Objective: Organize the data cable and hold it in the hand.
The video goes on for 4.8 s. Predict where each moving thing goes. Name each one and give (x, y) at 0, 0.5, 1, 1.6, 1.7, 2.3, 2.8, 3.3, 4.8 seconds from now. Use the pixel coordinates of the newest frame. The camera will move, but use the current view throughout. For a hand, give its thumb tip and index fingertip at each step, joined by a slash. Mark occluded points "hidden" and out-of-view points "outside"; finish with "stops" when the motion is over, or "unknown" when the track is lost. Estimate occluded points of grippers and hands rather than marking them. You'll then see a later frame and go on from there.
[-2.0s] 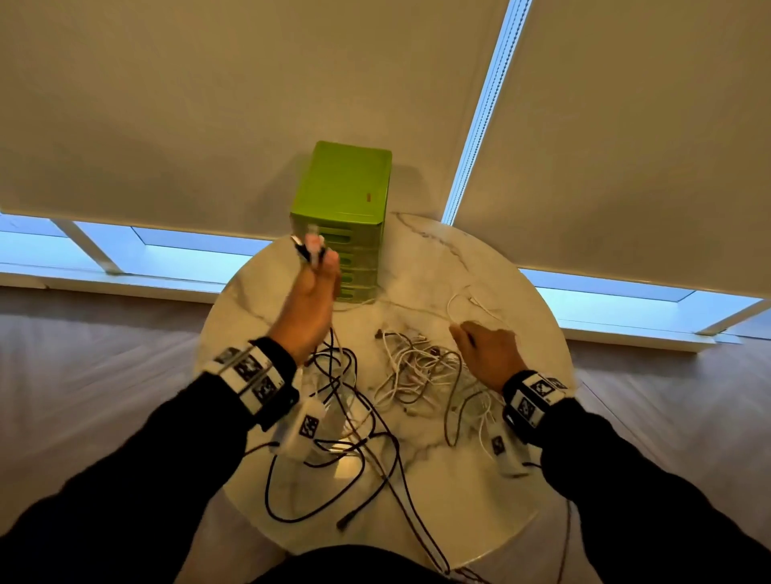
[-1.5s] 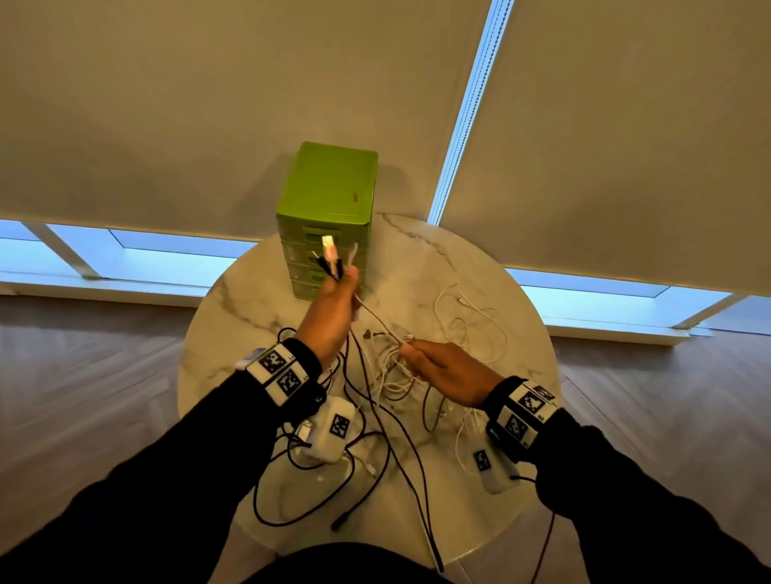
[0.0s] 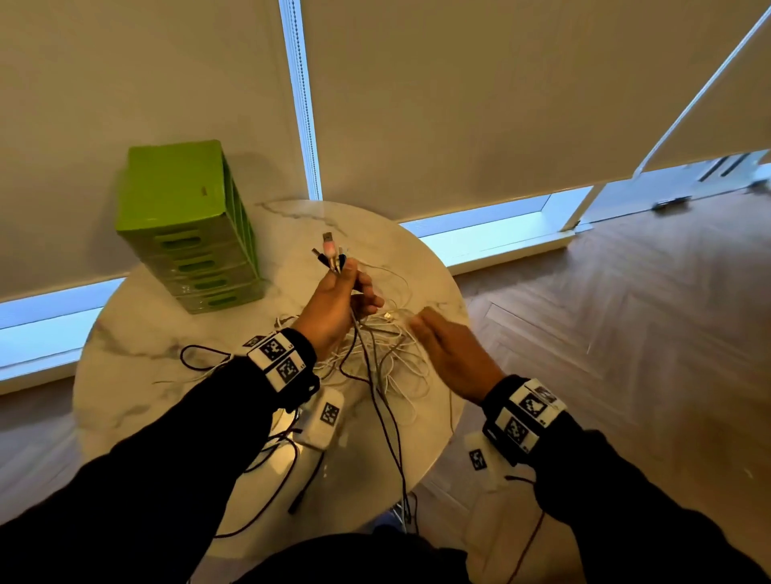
bundle of data cables: (341, 275) (334, 273) (309, 282) (336, 258) (320, 273) (310, 279) (318, 281) (321, 288) (232, 306)
white data cable: hidden hidden hidden hidden hidden (380, 321) (380, 321) (380, 321) (268, 318)
left hand: (348, 259)/(363, 283) (338, 253)/(351, 289) (311, 255)/(267, 225) (292, 241)/(308, 245) (311, 255)/(345, 266) (310, 260)/(326, 252) (326, 262)/(322, 259) (338, 280)/(329, 287) (234, 293)/(261, 309)
right hand: (411, 320)/(413, 338) (372, 353)/(368, 312) (321, 314)/(323, 328) (338, 280)/(337, 300) (324, 297)/(319, 306) (354, 360)/(366, 352) (415, 331)/(415, 338) (420, 309)/(429, 309) (270, 308)/(266, 308)

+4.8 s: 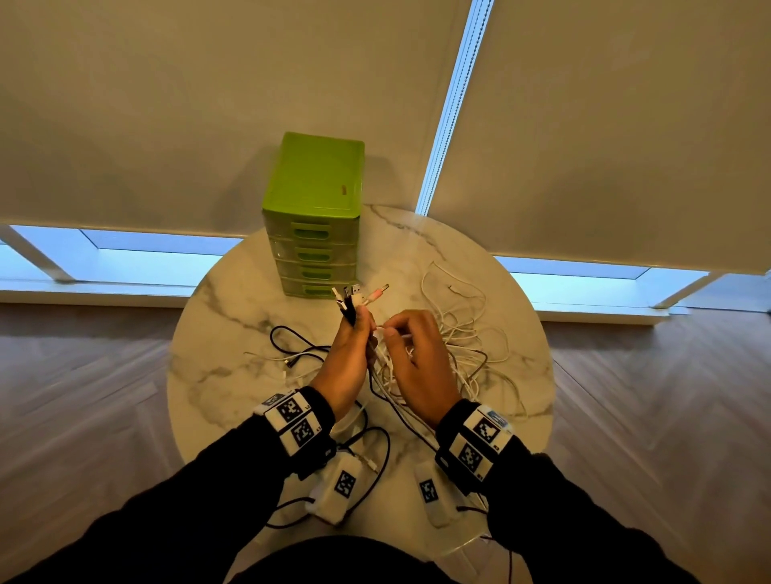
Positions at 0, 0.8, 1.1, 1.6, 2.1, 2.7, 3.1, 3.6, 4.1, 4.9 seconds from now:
bundle of data cables: (354, 315) (323, 299) (292, 269) (368, 312) (298, 256) (368, 301) (289, 251) (347, 277) (356, 258) (460, 327)
white data cable: (383, 337) (371, 362) (385, 362) (402, 345) (398, 359) (384, 321) (372, 339) (385, 341) (455, 254) (506, 369)
left hand: (362, 305)/(377, 325) (324, 281)/(347, 281) (288, 250)/(311, 249) (377, 301)/(402, 312) (303, 233)/(323, 250) (378, 291)/(401, 297) (296, 235)/(317, 227) (364, 265)/(385, 275) (366, 240)/(392, 246) (476, 317)/(496, 340)
right hand: (389, 328)/(384, 327) (373, 368)/(367, 389) (417, 387)/(428, 412) (410, 331)/(411, 356) (442, 394)/(451, 419) (383, 330)/(375, 340) (412, 399)/(429, 425) (394, 347)/(391, 333) (517, 255)/(501, 257) (540, 399)/(523, 410)

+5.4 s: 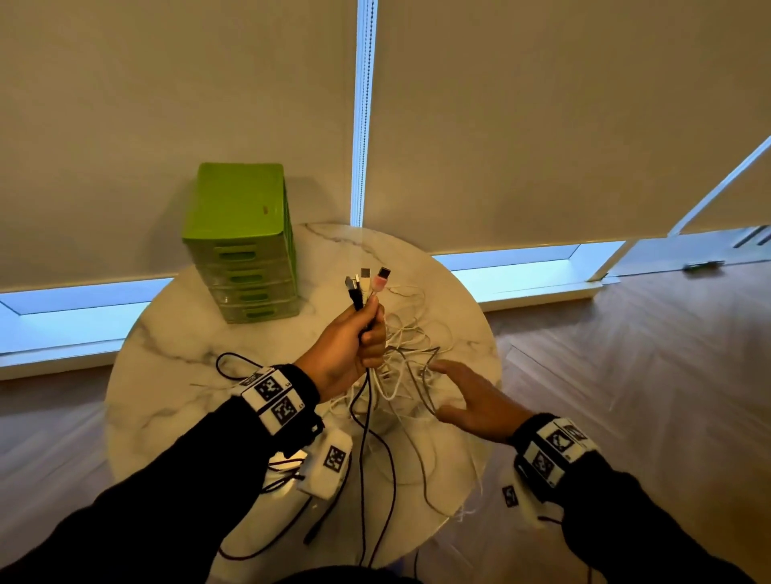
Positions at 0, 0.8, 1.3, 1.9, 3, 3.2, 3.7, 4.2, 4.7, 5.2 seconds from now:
bundle of data cables: (364, 313) (389, 292) (335, 293) (282, 313) (298, 337) (309, 333) (301, 336) (289, 348) (308, 353) (304, 362)
gray data cable: (417, 373) (417, 373) (417, 373) (417, 373) (417, 373) (417, 373) (396, 332) (367, 366) (359, 371) (379, 350)
left hand: (374, 298)/(378, 321) (391, 267)/(395, 295) (328, 250)/(340, 272) (294, 295)/(283, 324) (305, 318)/(299, 348) (317, 315)/(306, 346) (311, 320)/(300, 349) (301, 328)/(286, 362) (324, 333)/(309, 367) (318, 343)/(303, 374)
right hand: (434, 411)/(428, 365) (426, 451)/(445, 446) (424, 478)/(436, 458) (386, 399)/(420, 421) (411, 359)/(412, 355) (407, 358)/(410, 359) (382, 326)/(389, 332) (380, 338)/(379, 367) (371, 385)/(369, 371) (388, 338)/(393, 327)

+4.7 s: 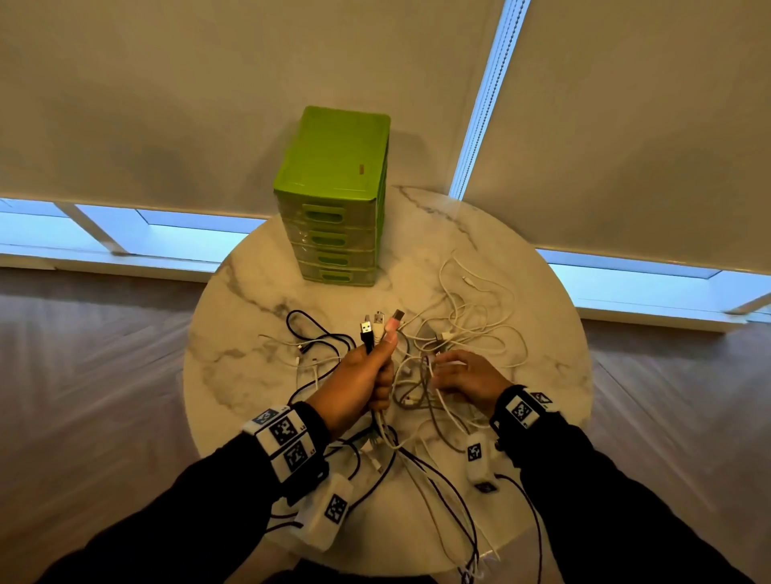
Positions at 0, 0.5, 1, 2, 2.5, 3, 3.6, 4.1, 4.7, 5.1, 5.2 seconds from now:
bundle of data cables: (376, 347) (370, 354) (385, 332) (360, 322) (263, 240) (294, 252) (331, 303) (281, 248) (324, 296) (317, 271) (294, 252)
gray data cable: (429, 391) (462, 390) (404, 405) (353, 397) (343, 386) (318, 388) (324, 324) (314, 389) (317, 321) (304, 367) (313, 365)
left hand: (397, 329)/(374, 363) (389, 338)/(366, 366) (416, 321)/(411, 326) (362, 312)/(384, 321) (254, 218)/(303, 226) (286, 225)/(321, 241) (341, 281)/(368, 288) (285, 229)/(308, 230) (339, 283)/(355, 316) (330, 260)/(342, 249) (304, 239)/(320, 237)
right hand: (434, 386)/(436, 369) (467, 343)/(477, 334) (412, 347)/(415, 341) (370, 370)/(373, 386) (424, 400)/(424, 415) (362, 380)/(366, 391) (387, 312)/(394, 339) (384, 390)/(399, 418) (387, 316)/(393, 342) (363, 361)/(379, 383) (380, 376)/(394, 399)

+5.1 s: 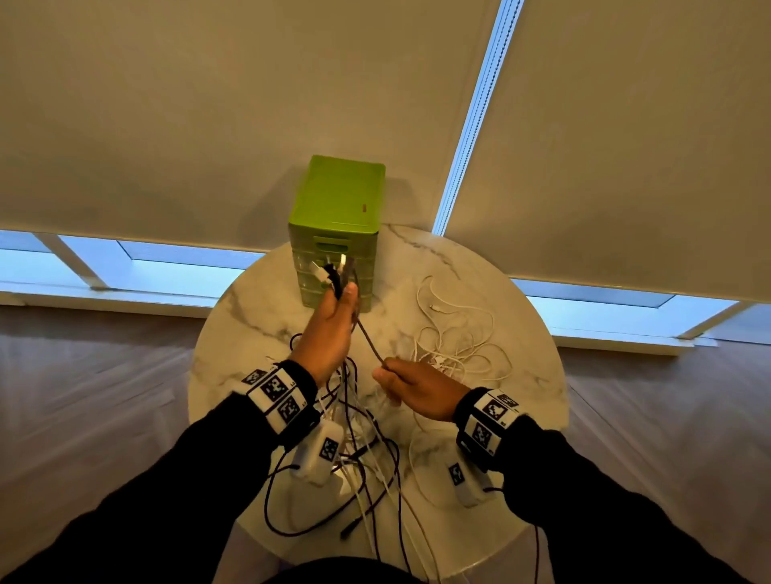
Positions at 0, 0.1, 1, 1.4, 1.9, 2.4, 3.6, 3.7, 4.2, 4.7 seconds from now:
bundle of data cables: (336, 291) (316, 275) (397, 292) (463, 306) (485, 335) (474, 332) (497, 333) (514, 345) (611, 373) (722, 344)
gray data cable: (370, 342) (370, 346) (415, 343) (523, 389) (498, 417) (542, 453) hidden hidden hidden hidden
left hand: (349, 280)/(355, 274) (328, 264)/(336, 263) (419, 284)/(420, 291) (474, 294)/(479, 320) (495, 326)/(497, 350) (481, 316)/(491, 338) (524, 323)/(506, 337) (532, 336)/(533, 366) (584, 458)/(596, 413) (668, 504)/(632, 474)
right hand: (374, 371)/(387, 391) (387, 387)/(400, 407) (417, 368)/(412, 375) (559, 404)/(557, 424) (495, 432)/(489, 428) (546, 467)/(549, 437) (485, 486)/(520, 432) (498, 435)/(536, 382) (588, 389)/(599, 413) (699, 353)/(731, 373)

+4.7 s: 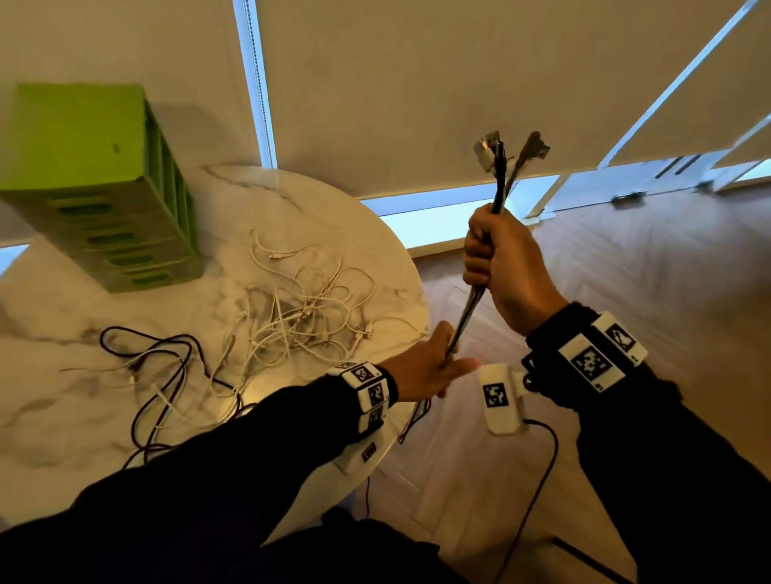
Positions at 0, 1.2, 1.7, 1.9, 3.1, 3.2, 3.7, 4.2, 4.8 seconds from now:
bundle of data cables: (495, 211) (256, 256) (274, 268) (277, 274) (177, 315) (178, 319) (107, 321) outside (14, 266)
white data cable: (313, 328) (313, 328) (313, 328) (313, 328) (196, 320) (188, 325) (148, 385) (177, 374) (118, 353)
left hand: (484, 368)/(458, 353) (266, 234)/(267, 246) (291, 258)/(291, 259) (296, 264)/(300, 261) (200, 292)/(209, 303) (196, 298)/(220, 294) (80, 294)/(128, 322) outside/(42, 270) outside/(46, 230)
right hand: (475, 226)/(495, 237) (308, 406)/(316, 395) (387, 324)/(372, 321) (382, 324)/(377, 319) (222, 306)/(218, 314) (210, 316)/(208, 323) (186, 372)/(216, 400) (255, 325)/(267, 347) (200, 363)/(224, 386)

